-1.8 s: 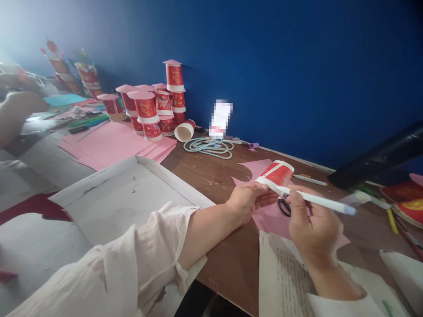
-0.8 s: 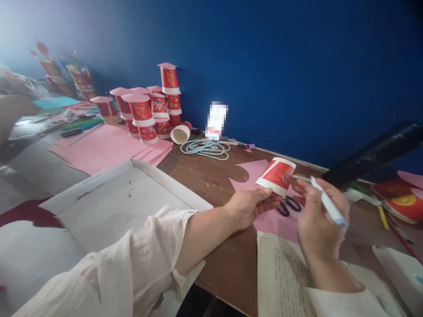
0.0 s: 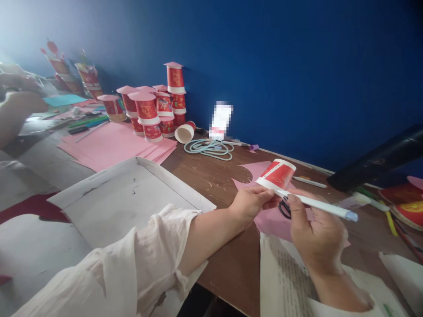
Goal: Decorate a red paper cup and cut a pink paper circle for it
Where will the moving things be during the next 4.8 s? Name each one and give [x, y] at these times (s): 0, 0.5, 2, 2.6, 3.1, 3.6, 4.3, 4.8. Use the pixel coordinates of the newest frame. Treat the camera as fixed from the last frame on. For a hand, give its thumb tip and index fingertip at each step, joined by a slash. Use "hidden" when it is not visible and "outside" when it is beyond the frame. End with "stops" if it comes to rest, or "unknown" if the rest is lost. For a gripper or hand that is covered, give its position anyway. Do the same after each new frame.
red paper cup: [277, 175] [274, 179] [280, 178] [279, 179] [280, 181] [283, 184] [282, 185] [286, 185]
white marker with light blue end: [316, 204] [314, 203] [335, 208] [333, 209] [333, 209] [331, 206] [334, 205] [339, 207]
left hand: [282, 188]/[279, 193] [278, 188]/[277, 193] [277, 189]/[280, 191] [285, 190]/[281, 193] [283, 195]/[283, 197] [283, 203]/[283, 206] [286, 201]/[287, 204] [294, 199]/[288, 201]
right hand: [292, 196]/[288, 189] [290, 196]/[285, 190] [309, 196]/[302, 190] [304, 197]/[302, 188] [306, 196]/[305, 185] [307, 193]/[302, 186] [309, 194]/[304, 187] [312, 194]/[307, 186]

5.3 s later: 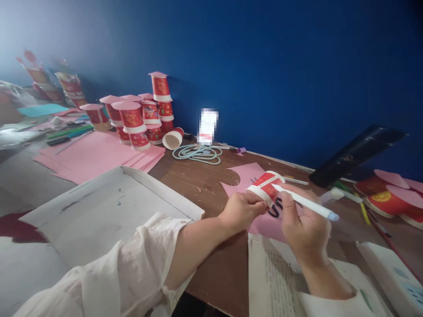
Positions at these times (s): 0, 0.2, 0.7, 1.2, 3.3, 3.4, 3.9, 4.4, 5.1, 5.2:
red paper cup: [266, 188] [265, 188] [264, 187] [265, 185] [254, 182] [248, 176] [243, 169] [242, 168] [250, 164] [250, 163]
white marker with light blue end: [305, 203] [306, 202] [324, 205] [308, 199] [278, 188] [270, 180] [267, 191] [266, 185] [267, 183] [270, 183]
left hand: [269, 205]/[270, 209] [269, 207]/[271, 210] [270, 195]/[265, 199] [271, 196]/[269, 199] [241, 167]/[259, 172] [234, 163]/[250, 166] [241, 177]/[245, 168] [242, 179]/[245, 170] [240, 157]/[253, 159] [238, 157]/[252, 158]
right hand: [289, 192]/[284, 183] [289, 192]/[284, 184] [300, 192]/[298, 183] [287, 190]/[282, 185] [270, 174]/[259, 174] [265, 171]/[264, 167] [254, 186]/[254, 172] [256, 180]/[255, 169] [257, 177]/[257, 166] [259, 177]/[259, 166]

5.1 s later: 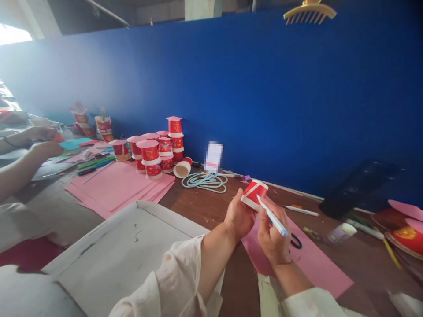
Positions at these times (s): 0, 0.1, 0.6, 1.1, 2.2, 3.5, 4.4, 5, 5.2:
red paper cup: [254, 195] [254, 194] [258, 197] [257, 196] [257, 197] [272, 211] [259, 203] stops
white marker with light blue end: [272, 217] [275, 216] [275, 216] [273, 214] [282, 215] [306, 211] [285, 216] stops
left hand: [244, 188]/[257, 190] [243, 188]/[256, 189] [245, 190]/[260, 192] [244, 190]/[261, 193] [265, 205]/[262, 196] [259, 200]/[269, 203] [262, 206]/[262, 201] stops
right hand: [262, 210]/[260, 198] [264, 210]/[262, 198] [264, 210]/[262, 201] [262, 209]/[260, 201] [269, 210]/[266, 202] [295, 202]/[290, 194] [272, 210]/[268, 201] stops

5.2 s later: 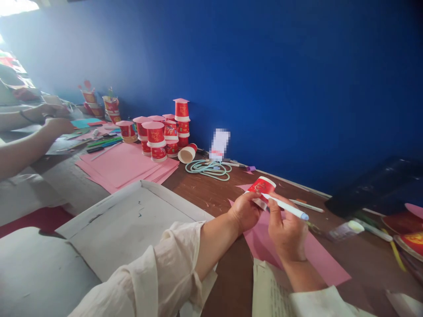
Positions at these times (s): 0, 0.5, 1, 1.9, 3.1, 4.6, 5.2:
red paper cup: [261, 191] [261, 190] [263, 192] [262, 193] [276, 200] [261, 187] [261, 187]
white marker with light blue end: [286, 206] [300, 211] [288, 207] [301, 211] [304, 213] [298, 211] [299, 211]
left hand: [262, 194]/[264, 190] [261, 192]/[260, 187] [262, 194]/[263, 188] [260, 190]/[262, 186] [286, 210]/[282, 203] [261, 194]/[260, 187] [259, 194]/[258, 188]
right hand: [272, 200]/[270, 194] [285, 202]/[285, 192] [275, 200]/[272, 193] [288, 203]/[284, 195] [298, 194]/[286, 196] [284, 204]/[284, 197] [286, 203]/[285, 197]

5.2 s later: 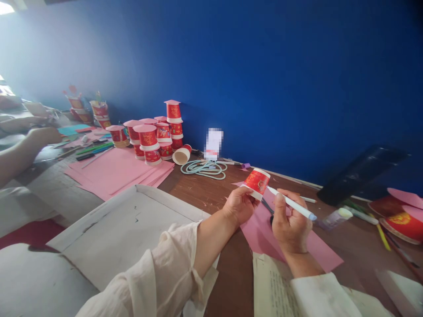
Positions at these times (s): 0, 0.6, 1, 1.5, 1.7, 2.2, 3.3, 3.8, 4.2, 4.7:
left hand: [254, 190]/[253, 184] [254, 190]/[255, 185] [253, 190]/[252, 187] [251, 189]/[244, 189] [251, 189]/[245, 189] [251, 188]/[246, 188] [252, 189]/[252, 187] stops

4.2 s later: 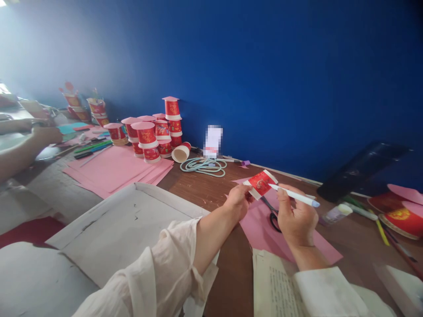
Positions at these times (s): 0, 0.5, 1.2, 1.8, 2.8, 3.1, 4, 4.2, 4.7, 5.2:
red paper cup: [262, 183] [261, 184] [261, 183] [261, 183] [255, 182] [256, 180] [261, 181] [263, 183] [280, 194] [298, 193]
white marker with light blue end: [294, 195] [293, 195] [290, 195] [289, 196] [285, 205] [286, 204] [306, 195] [311, 194] [302, 193] [332, 200]
left hand: [254, 187]/[252, 183] [254, 188]/[251, 184] [255, 189]/[255, 184] [255, 189]/[256, 184] [249, 185]/[248, 182] [252, 186]/[250, 181] [253, 193]/[250, 185] [255, 193]/[253, 188] [269, 206]/[272, 200] [251, 196]/[256, 192]
right hand: [282, 190]/[279, 184] [281, 189]/[278, 182] [279, 190]/[278, 181] [279, 190]/[277, 183] [275, 201]/[278, 192] [273, 201]/[279, 191] [296, 196]/[299, 184] [299, 194]/[305, 183] [275, 196]/[301, 183] [298, 191]/[329, 187]

